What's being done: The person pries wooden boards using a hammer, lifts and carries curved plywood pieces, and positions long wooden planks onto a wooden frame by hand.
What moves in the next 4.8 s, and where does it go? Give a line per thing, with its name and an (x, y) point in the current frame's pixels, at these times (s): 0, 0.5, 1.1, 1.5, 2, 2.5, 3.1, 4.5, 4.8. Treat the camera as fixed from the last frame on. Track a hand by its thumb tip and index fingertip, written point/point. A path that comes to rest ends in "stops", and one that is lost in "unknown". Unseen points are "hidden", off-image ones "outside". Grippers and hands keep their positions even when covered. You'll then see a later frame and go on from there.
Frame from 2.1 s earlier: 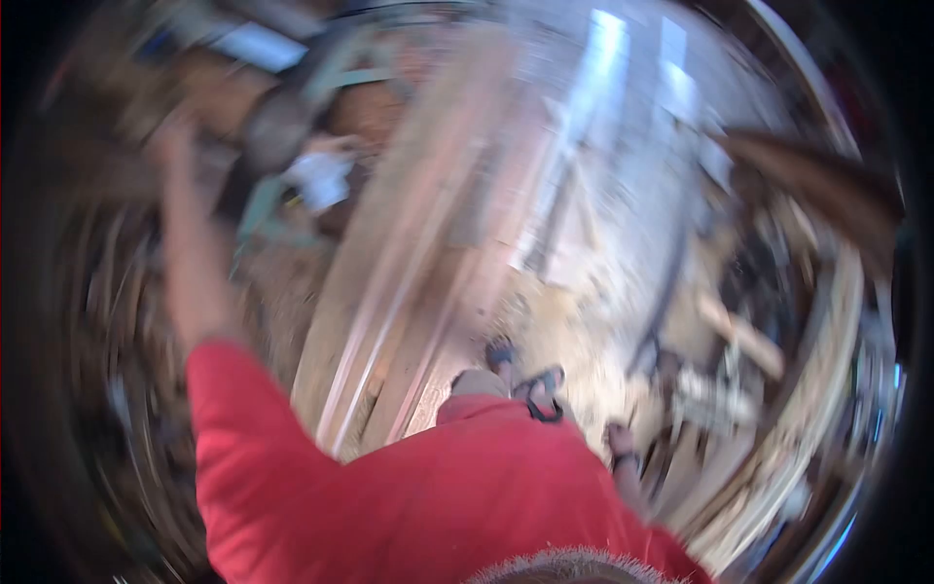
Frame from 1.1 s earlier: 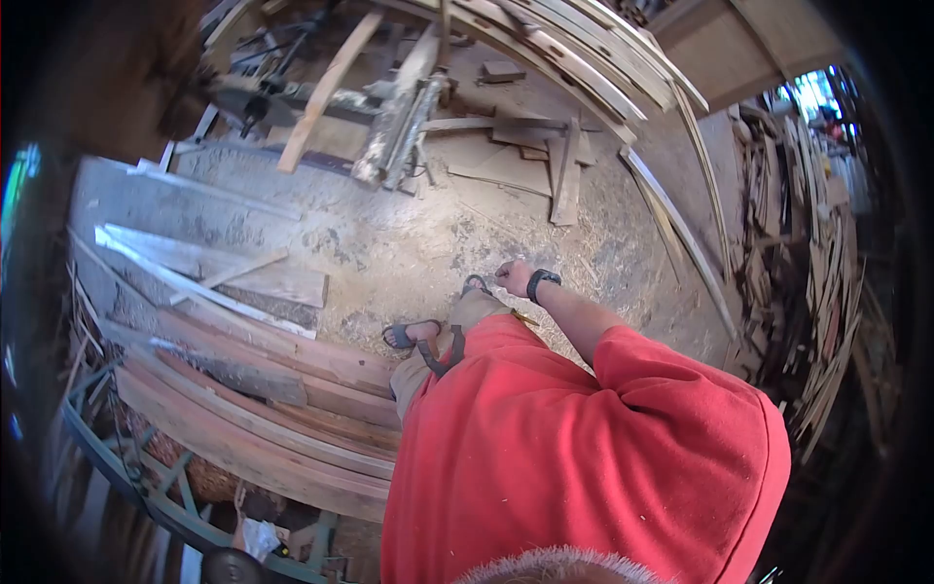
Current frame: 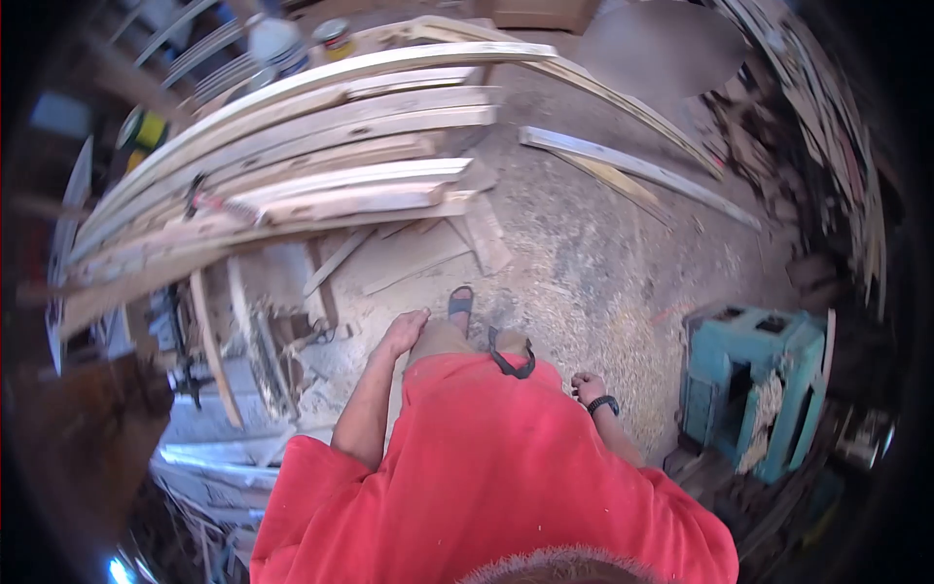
pair of long pale wooden planks with brown stains: (598, 88) (598, 88) (598, 88) (554, 83) (549, 70) (573, 115) (576, 159) (384, 367) (377, 344)
left hand: (426, 314)/(428, 319) (557, 194)/(553, 198) (559, 70)/(553, 80) (532, 63)/(534, 71) (541, 45)/(541, 49) (626, 64)/(613, 63) (649, 121)/(628, 122) (296, 455)/(300, 446) (283, 414)/(291, 411)
right hand: (573, 375)/(572, 375) (608, 319)/(607, 314) (686, 230)/(683, 232) (681, 220)/(678, 223) (648, 92)/(646, 98) (690, 116)/(679, 135) (684, 136)/(678, 154) (488, 292)/(494, 280) (488, 295)/(500, 276)

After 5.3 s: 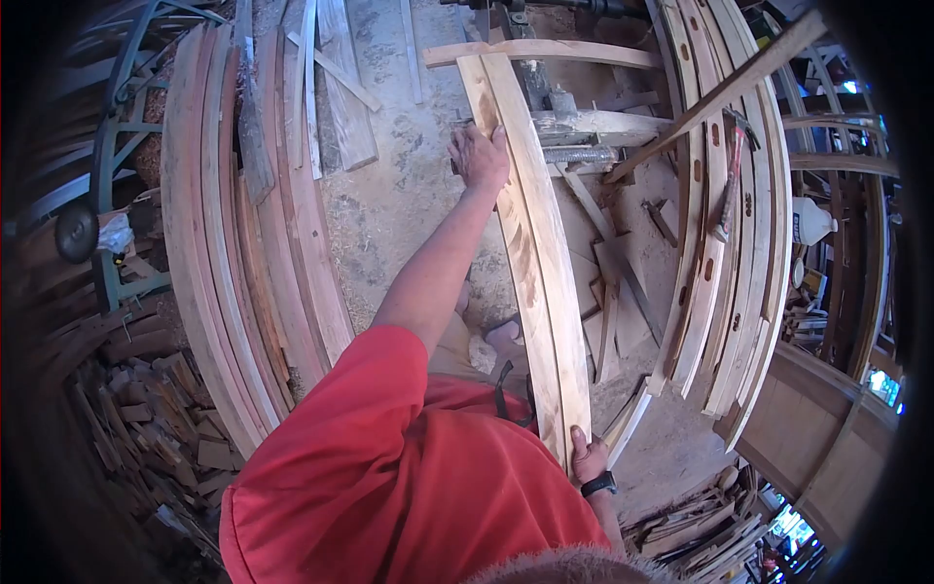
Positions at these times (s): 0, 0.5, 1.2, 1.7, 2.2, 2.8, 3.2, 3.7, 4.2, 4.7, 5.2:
pair of long pale wooden planks with brown stains: (544, 270) (543, 243) (531, 212) (531, 209) (529, 206) stops
left hand: (502, 129)/(470, 125) (501, 106)/(472, 93) (495, 88)/(475, 94) (492, 85)/(474, 100) (492, 80)/(470, 94) stops
right hand: (575, 429)/(579, 431) (569, 402)/(572, 409) (565, 396)/(563, 405) (565, 392)/(560, 403) (565, 385)/(561, 397) stops

